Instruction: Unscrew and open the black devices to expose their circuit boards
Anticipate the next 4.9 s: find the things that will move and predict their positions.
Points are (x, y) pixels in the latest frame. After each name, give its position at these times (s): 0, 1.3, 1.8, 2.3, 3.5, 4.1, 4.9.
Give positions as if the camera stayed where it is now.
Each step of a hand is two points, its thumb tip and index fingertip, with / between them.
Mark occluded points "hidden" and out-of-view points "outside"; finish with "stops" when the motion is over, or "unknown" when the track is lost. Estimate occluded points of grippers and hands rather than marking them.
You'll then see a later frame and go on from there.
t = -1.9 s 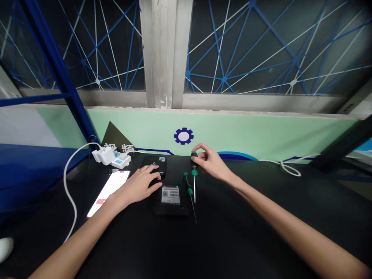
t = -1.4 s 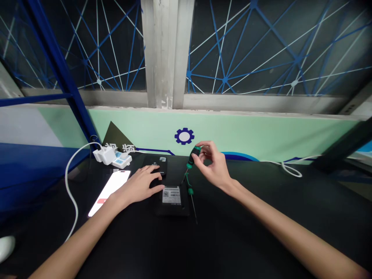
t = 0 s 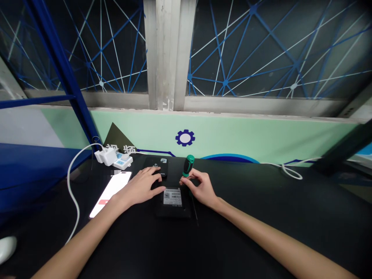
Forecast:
left hand: (165, 188)/(161, 184) (164, 190)/(158, 186) (165, 190)/(158, 186) (165, 190)/(158, 187) (166, 189)/(164, 172) stops
right hand: (182, 178)/(187, 184) (178, 183)/(187, 186) (180, 180)/(183, 187) (179, 180)/(181, 184) (180, 180)/(179, 183) (179, 180)/(182, 185) (179, 180)/(180, 182)

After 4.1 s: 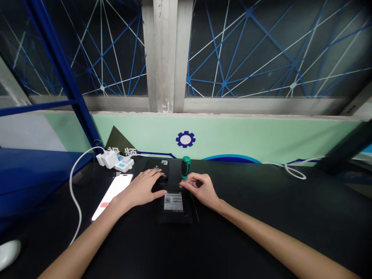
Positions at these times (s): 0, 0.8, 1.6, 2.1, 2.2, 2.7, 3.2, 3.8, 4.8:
green and black screwdriver: (184, 175) (186, 173) (186, 175) (185, 175) (185, 175) (191, 171) (197, 175) (194, 182) (193, 177)
left hand: (167, 191)/(165, 174) (166, 191)/(165, 174) (167, 191)/(165, 175) (167, 191)/(164, 175) (167, 191)/(165, 175) (166, 191)/(165, 175) (167, 191)/(165, 175) (167, 192)/(169, 178) (168, 191)/(162, 190)
right hand: (179, 182)/(182, 186) (180, 181)/(181, 183) (180, 182)/(182, 185) (181, 181)/(184, 187) (182, 181)/(184, 186) (186, 176)/(188, 182) (188, 173)/(185, 176) (189, 175)/(180, 184) (186, 172)/(185, 179)

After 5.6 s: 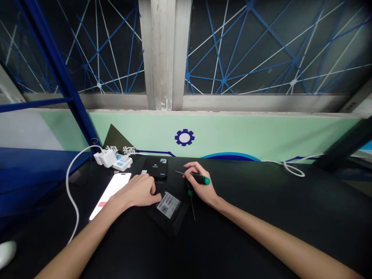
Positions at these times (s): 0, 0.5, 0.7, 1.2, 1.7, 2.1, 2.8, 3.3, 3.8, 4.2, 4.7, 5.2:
green and black screwdriver: (194, 177) (193, 177) (194, 177) (192, 177) (195, 176) (199, 176) (185, 174) (182, 177) (182, 178) (183, 177) (182, 178) (181, 175)
right hand: (186, 173)/(186, 169) (187, 175)/(186, 166) (187, 175)/(186, 168) (184, 173)/(186, 176) (187, 170)/(190, 177) (191, 165)/(195, 177) (176, 180)/(180, 177) (174, 187)/(183, 183) (176, 184)/(184, 187) stops

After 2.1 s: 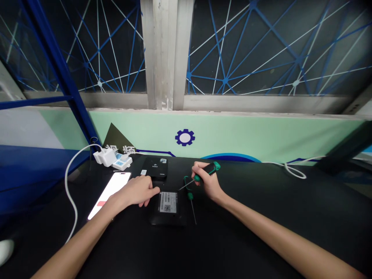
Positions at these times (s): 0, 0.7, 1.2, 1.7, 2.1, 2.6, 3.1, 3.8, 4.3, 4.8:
green and black screwdriver: (199, 177) (185, 174) (181, 178) stops
right hand: (191, 166)/(196, 178) (176, 180)/(180, 177) (174, 187)/(183, 183) (176, 184)/(184, 187) (177, 183)/(182, 189) (175, 186)/(185, 187) (175, 185)/(183, 188) (178, 182)/(176, 188) (176, 184)/(185, 187) (178, 182)/(181, 187)

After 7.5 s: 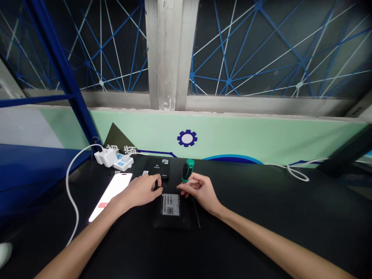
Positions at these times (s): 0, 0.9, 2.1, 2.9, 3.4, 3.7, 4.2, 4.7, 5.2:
green and black screwdriver: (185, 178) (185, 176) (191, 170) (185, 178) (184, 178) (183, 178) (188, 174) (198, 171) (198, 183)
left hand: (161, 189)/(159, 189) (161, 188)/(159, 190) (162, 188)/(159, 190) (162, 188)/(159, 190) (162, 187)/(159, 190) (162, 187)/(159, 190) (162, 188)/(159, 190) (162, 188)/(159, 190) (164, 186)/(164, 183)
right hand: (179, 186)/(187, 188) (181, 183)/(179, 185) (187, 178)/(184, 179) (179, 187)/(182, 188) (179, 188)/(184, 187) (180, 186)/(181, 188) (184, 181)/(180, 183) (189, 175)/(186, 177) (191, 175)/(182, 183)

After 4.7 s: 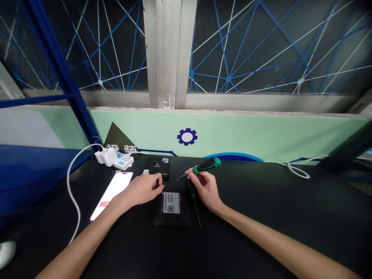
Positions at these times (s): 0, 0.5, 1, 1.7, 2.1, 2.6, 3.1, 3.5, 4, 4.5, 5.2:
green and black screwdriver: (198, 169) (198, 181) (193, 182) (196, 177) (196, 177) (195, 177) (200, 179) (205, 179) (199, 180) (186, 177) (186, 182)
black device with white label: (171, 208) (171, 208) (171, 208) (172, 207) (172, 216) (170, 214) (170, 212) (170, 211) (170, 207) stops
left hand: (163, 186)/(159, 189) (164, 184)/(164, 181) (165, 182)/(166, 183) (166, 188)/(161, 187) (164, 195)/(151, 200) (164, 192)/(154, 202) (158, 192)/(147, 206) (160, 192)/(149, 207) (159, 190)/(149, 204) stops
right hand: (189, 173)/(186, 175) (191, 173)/(182, 181) (186, 177)/(181, 184) (188, 170)/(184, 178) (187, 171)/(184, 179) (187, 171)/(184, 180) (193, 170)/(192, 179) (199, 168)/(200, 181) (190, 168)/(196, 183) (178, 183)/(179, 184) (190, 185)/(183, 185)

